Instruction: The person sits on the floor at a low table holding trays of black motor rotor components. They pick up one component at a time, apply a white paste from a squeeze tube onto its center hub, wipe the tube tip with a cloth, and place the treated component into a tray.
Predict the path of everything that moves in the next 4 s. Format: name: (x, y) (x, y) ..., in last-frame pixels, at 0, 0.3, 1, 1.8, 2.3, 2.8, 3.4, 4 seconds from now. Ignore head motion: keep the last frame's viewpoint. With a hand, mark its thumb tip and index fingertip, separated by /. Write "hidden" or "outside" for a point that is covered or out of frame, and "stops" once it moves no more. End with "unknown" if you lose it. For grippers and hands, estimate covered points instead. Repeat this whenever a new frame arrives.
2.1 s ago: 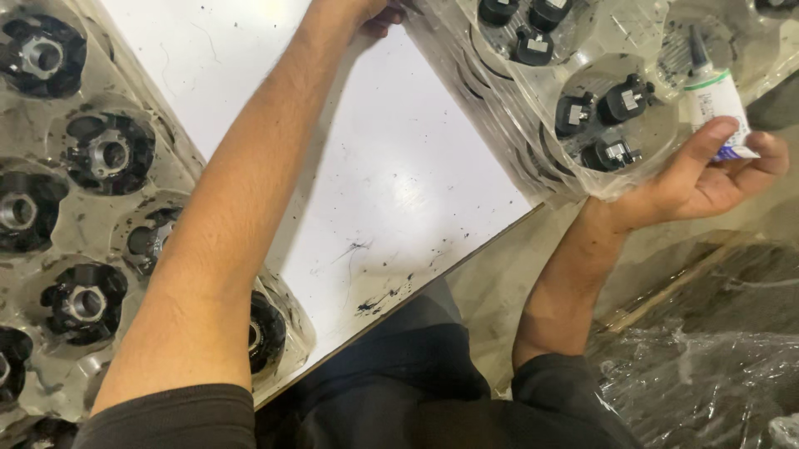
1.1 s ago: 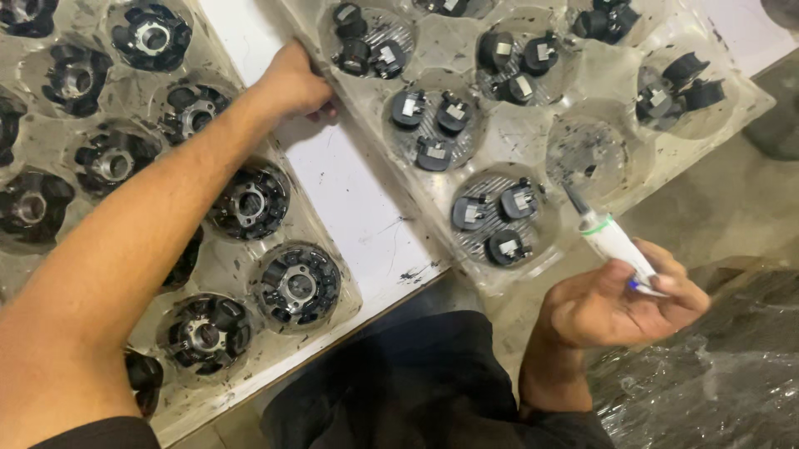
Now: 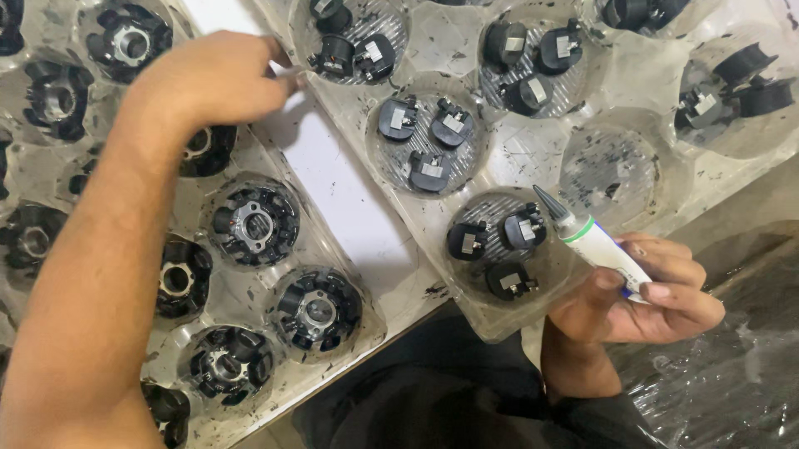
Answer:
white and blue squeeze tube: (602, 249) (600, 251) (623, 310) (485, 390) (461, 409) (457, 404) (458, 399) (464, 394)
small black coil with metal core: (504, 44) (503, 48) (504, 72) (321, 388) (312, 399) (318, 388) (320, 379) (341, 372)
left hand: (289, 78)/(271, 62) (373, 57)/(344, 45) (482, 114)/(490, 70) (363, 389)/(322, 351) (347, 387)/(306, 356) (354, 385)/(317, 345) (360, 377)/(321, 335) (376, 378)/(355, 325)
right hand: (605, 268)/(660, 285) (606, 269)/(662, 284) (638, 334)/(683, 333) (494, 410)/(552, 410) (466, 442)/(526, 436) (446, 393)/(508, 434) (450, 393)/(509, 429) (465, 390)/(522, 423)

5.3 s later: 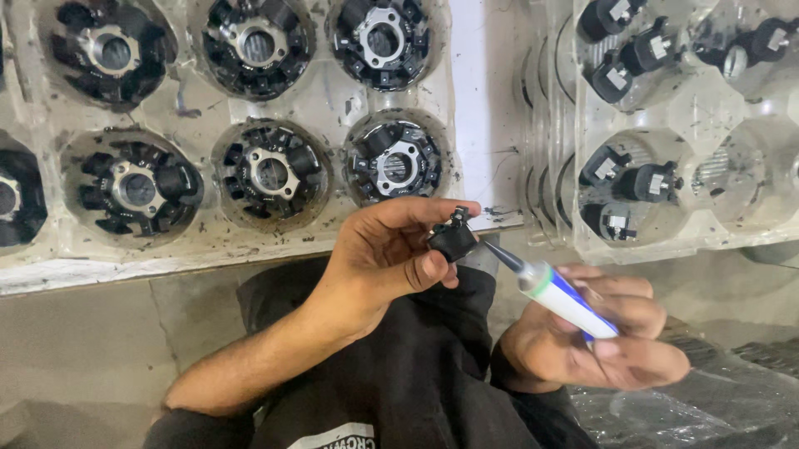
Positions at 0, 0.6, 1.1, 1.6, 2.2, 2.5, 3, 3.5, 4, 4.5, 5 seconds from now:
white and blue squeeze tube: (562, 299) (640, 333) (624, 316) (624, 328) (599, 301) (594, 304) (591, 310) (583, 313) (578, 308) (581, 304) (590, 307)
small black coil with metal core: (453, 238) hidden hidden hidden (751, 12) stops
small black coil with metal core: (724, 55) (724, 55) (724, 55) (617, 130) (473, 232) (475, 231) (506, 231) (500, 234) (499, 226) (495, 220) (514, 250)
right hand: (564, 315)/(620, 336) (644, 345)/(678, 375) (633, 330)/(666, 355) (636, 343)/(662, 367) (608, 313)/(640, 327) (604, 310)/(648, 337) (614, 309)/(646, 351) (568, 322)/(633, 352) (559, 320)/(628, 346) (575, 312)/(633, 343) (605, 303)/(639, 349)

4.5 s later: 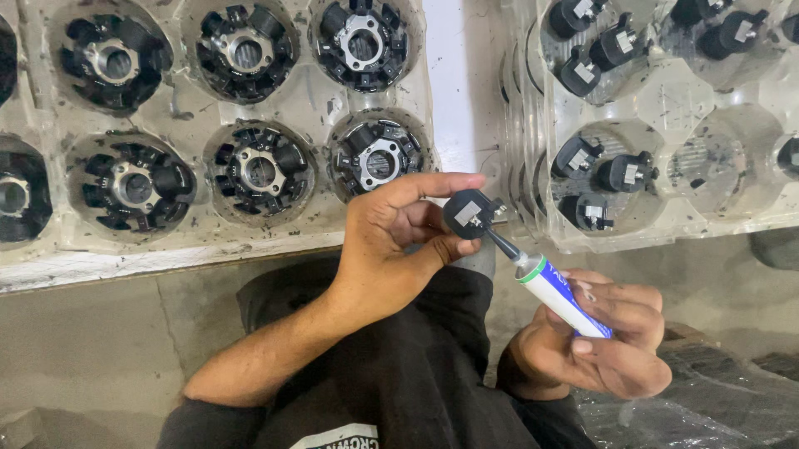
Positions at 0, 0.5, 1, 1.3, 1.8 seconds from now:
white and blue squeeze tube: (557, 294) (565, 297) (563, 293) (563, 282) (704, 329)
small black coil with metal core: (469, 213) (488, 242) (483, 238) (476, 234) (659, 73)
left hand: (469, 241)/(477, 181) (477, 267)/(489, 215) (466, 260)/(485, 213) (472, 253)/(489, 209) (665, 116)/(647, 75)
right hand: (550, 303)/(608, 332) (579, 292)/(615, 338) (575, 285)/(610, 331) (570, 292)/(620, 325) (710, 339)/(728, 370)

